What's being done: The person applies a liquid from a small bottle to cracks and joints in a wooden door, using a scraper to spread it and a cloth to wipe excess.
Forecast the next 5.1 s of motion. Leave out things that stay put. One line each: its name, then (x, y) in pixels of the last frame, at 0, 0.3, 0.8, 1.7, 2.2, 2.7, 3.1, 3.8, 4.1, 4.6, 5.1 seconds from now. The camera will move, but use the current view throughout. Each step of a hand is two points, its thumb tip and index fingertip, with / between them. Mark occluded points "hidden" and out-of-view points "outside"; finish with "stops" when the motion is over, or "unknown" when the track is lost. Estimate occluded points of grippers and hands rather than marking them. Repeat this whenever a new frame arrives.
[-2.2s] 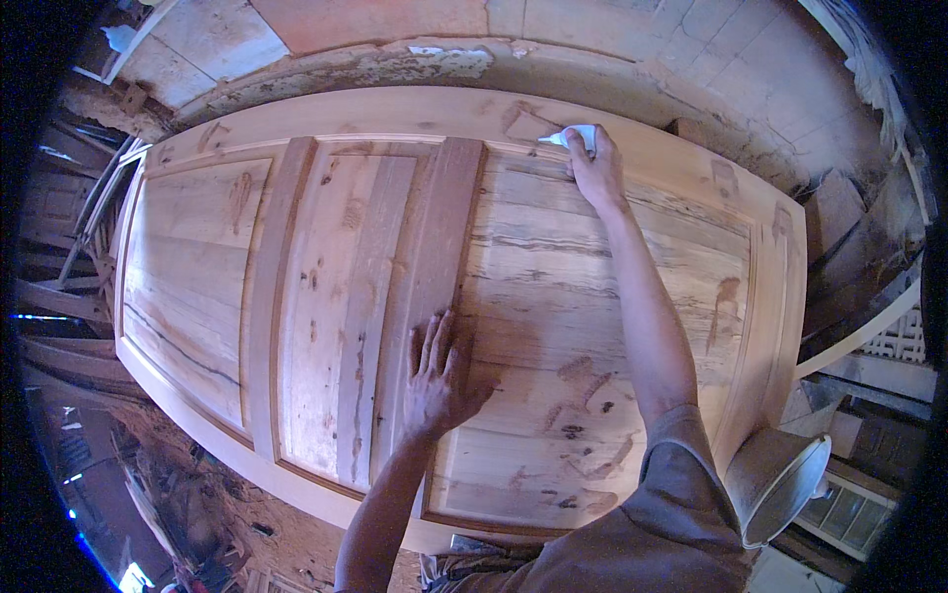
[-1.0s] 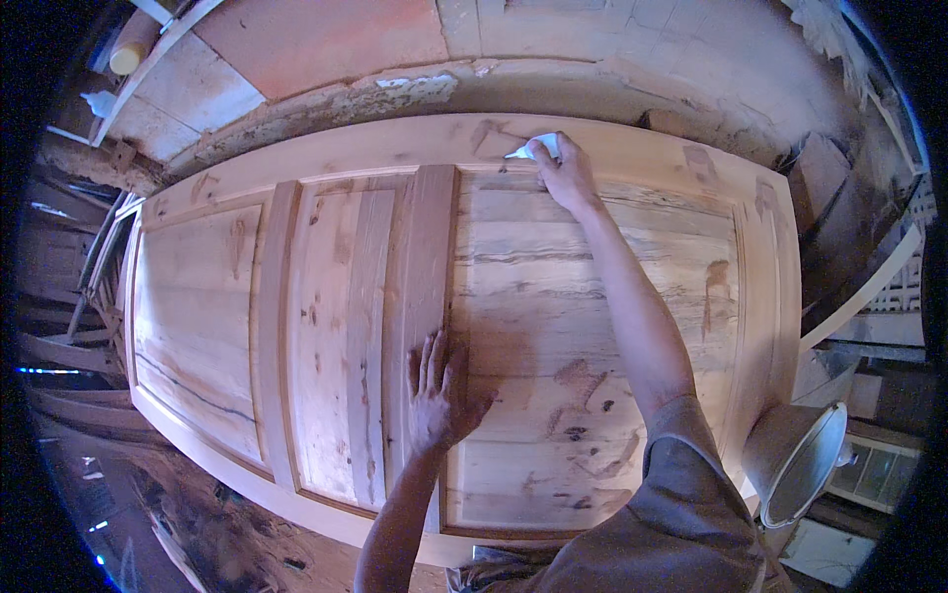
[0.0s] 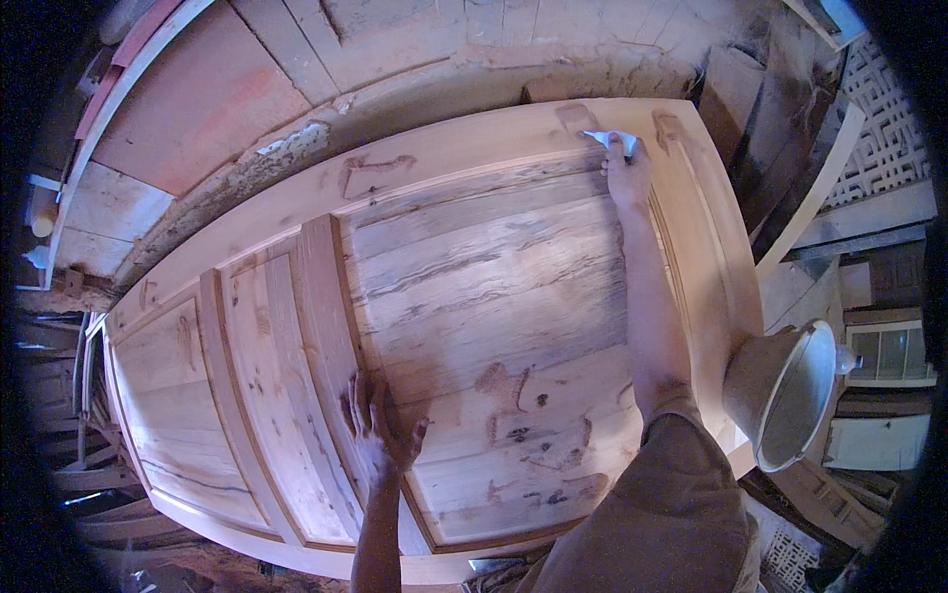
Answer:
small white glue bottle: (615, 142) (617, 142) (615, 141) (698, 159) (692, 147) (692, 147) (691, 147) (731, 154) (753, 208) (716, 399) (691, 452)
left hand: (425, 415)/(380, 380) (424, 415)/(382, 380) (424, 415)/(380, 381) (416, 409)/(379, 382) (416, 409)/(380, 381) (409, 414)/(370, 385) (411, 415)/(371, 384) (409, 406)/(381, 379) (403, 401)/(382, 378) (322, 469)/(316, 443) (393, 523)/(381, 511)
right hand: (613, 136)/(612, 141) (612, 134)/(615, 139) (612, 134)/(613, 142) (710, 156)/(703, 159) (693, 142)/(694, 148) (691, 140)/(692, 148) (692, 139)/(691, 147) (739, 156)/(729, 152) (760, 208)/(749, 206) (725, 405)/(711, 402) (703, 454)/(686, 443)

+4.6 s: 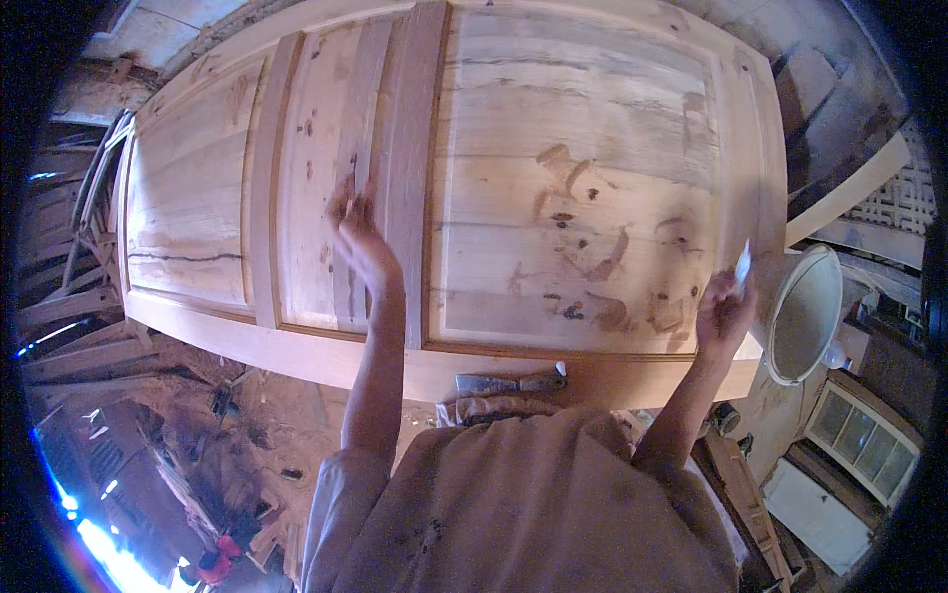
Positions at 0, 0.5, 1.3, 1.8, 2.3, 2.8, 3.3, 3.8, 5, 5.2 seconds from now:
small white glue bottle: (742, 267) (709, 314) (745, 211) (743, 147) (723, 142) (720, 146) (722, 148) (724, 148) (728, 146) (737, 189)
left hand: (346, 205)/(349, 182) (390, 302)/(384, 282) (380, 321)/(379, 302) (397, 340)/(390, 332) (390, 346)/(389, 338) (394, 346)/(389, 339) stops
right hand: (749, 276)/(737, 268) (720, 319)/(707, 302) (754, 216)/(745, 210) (744, 144)/(738, 145) (724, 138)/(718, 138) (718, 140)/(715, 143) (720, 142)/(716, 146) (723, 144)/(719, 148) (727, 143)/(723, 147) (744, 187)/(739, 189)

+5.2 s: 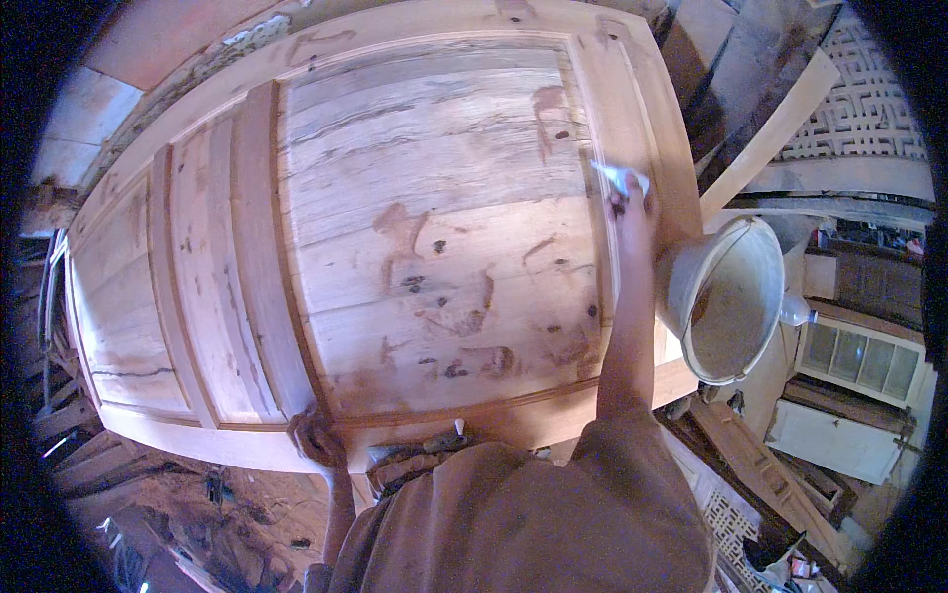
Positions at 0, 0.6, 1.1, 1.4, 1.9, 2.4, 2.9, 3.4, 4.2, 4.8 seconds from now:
small white glue bottle: (622, 178) (611, 273) (610, 273) (614, 274) (618, 276) (621, 277) (626, 279) (620, 328) (552, 466) (411, 500)
left hand: (316, 428)/(313, 419) (313, 427)/(310, 418) (313, 427)/(311, 419) (313, 427)/(313, 420) (314, 429)/(311, 418) (312, 426)/(311, 418) (315, 423)/(313, 415) (315, 417)/(310, 410) (325, 428)/(319, 416) (302, 485)/(298, 478)
right hand: (629, 173)/(626, 177) (609, 271)/(606, 271) (607, 271)/(605, 271) (611, 272)/(607, 274) (616, 271)/(614, 271) (620, 272)/(615, 274) (624, 277)/(619, 280) (628, 327)/(618, 319) (564, 469)/(547, 464) (419, 506)/(409, 502)

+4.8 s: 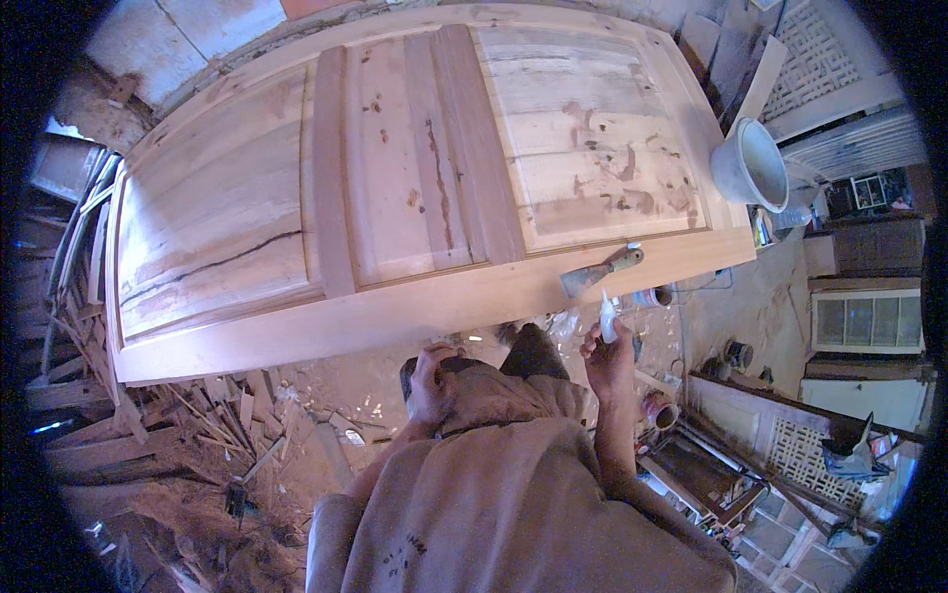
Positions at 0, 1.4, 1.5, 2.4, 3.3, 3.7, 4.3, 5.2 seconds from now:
small white glue bottle: (607, 319) (554, 258) (539, 261) (358, 318) (357, 245) (347, 234) stops
left hand: (446, 375)/(452, 354) (420, 426)/(408, 411) (403, 428)/(392, 415) (307, 473)/(301, 468) (252, 435)/(248, 427) (249, 429)/(245, 423) (270, 430)/(269, 426) (270, 427)/(270, 423)
right hand: (617, 320)/(603, 325) (563, 252)/(551, 260) (549, 257)/(538, 265) (363, 315)/(357, 318) (358, 240)/(359, 242) (341, 233)/(350, 236) (339, 232)/(357, 232) (341, 228)/(356, 230)

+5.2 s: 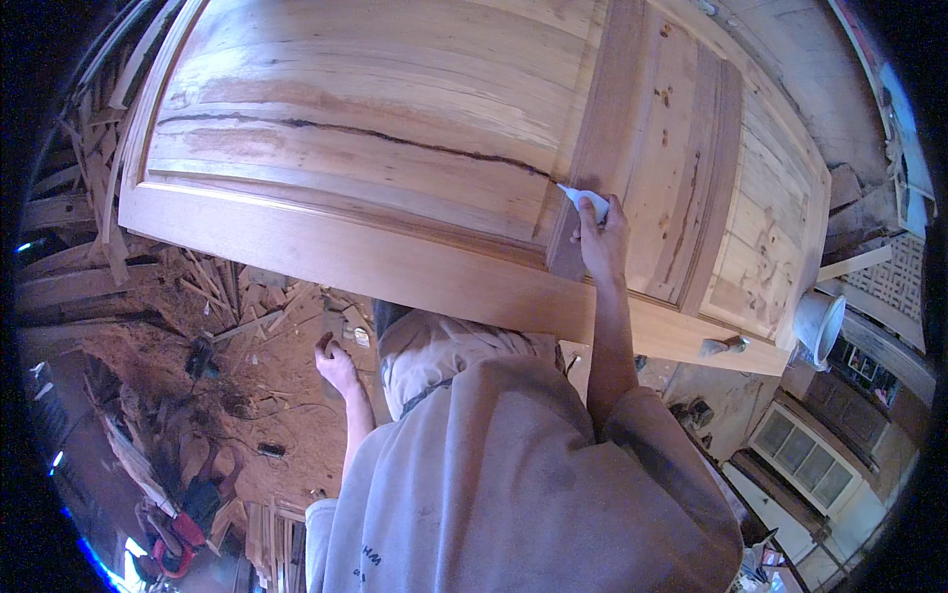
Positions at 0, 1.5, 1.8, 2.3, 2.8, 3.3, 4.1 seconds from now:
small white glue bottle: (588, 202) (588, 198) (596, 198) (596, 193) (543, 163) (420, 130) (329, 135)
left hand: (331, 343)/(329, 334) (329, 346)/(328, 338) (330, 347)/(326, 337) (310, 357)/(302, 344) (311, 378)/(301, 366) (265, 361)/(257, 351) (236, 366)/(221, 358)
right hand: (584, 197)/(588, 204) (581, 192)/(592, 195) (593, 193)/(594, 197) (606, 190)/(593, 188) (552, 158)/(541, 163) (430, 121)/(425, 128) (332, 122)/(330, 136)

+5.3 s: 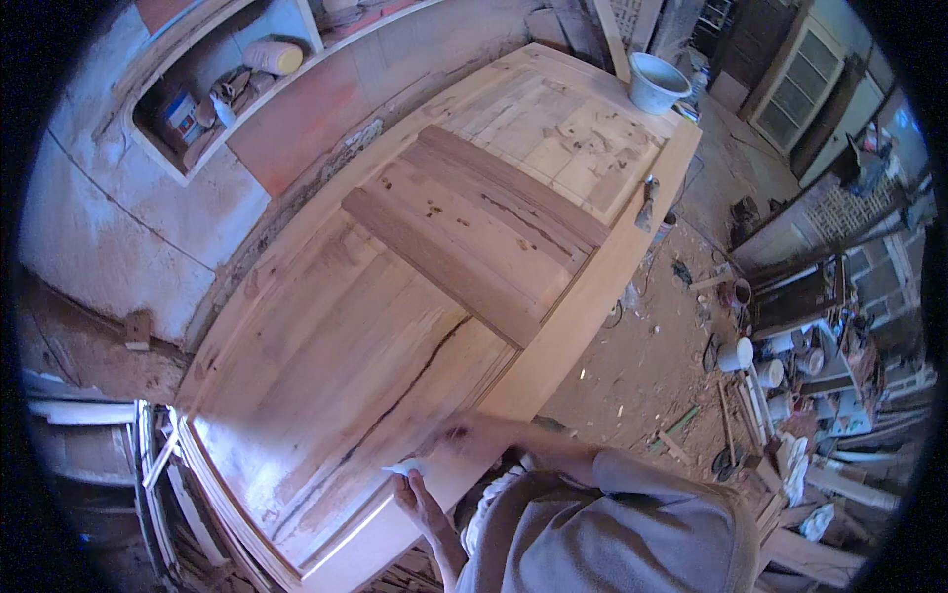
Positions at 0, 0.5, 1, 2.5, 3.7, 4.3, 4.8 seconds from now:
small white glue bottle: (407, 468) (419, 483) (415, 488) (383, 537) (324, 531) (319, 563) (333, 544)
metal scraper: (647, 206) (647, 206) (625, 205) hidden (591, 207) (456, 306) (329, 400)
small white bottle cap: (655, 179) (647, 179) (640, 180) (376, 514) (307, 521) stops
left hand: (412, 471)/(410, 461) (416, 485)/(405, 481) (414, 486)/(408, 484) (373, 524)/(374, 516) (326, 522)/(322, 523) (309, 554)/(313, 556) (322, 544)/(315, 526)
right hand: (453, 430)/(442, 421) (643, 196)/(663, 199) (624, 203)/(631, 208) (378, 520)/(374, 516) (590, 301)/(603, 293) (574, 211)/(580, 204) (377, 396)/(377, 394)

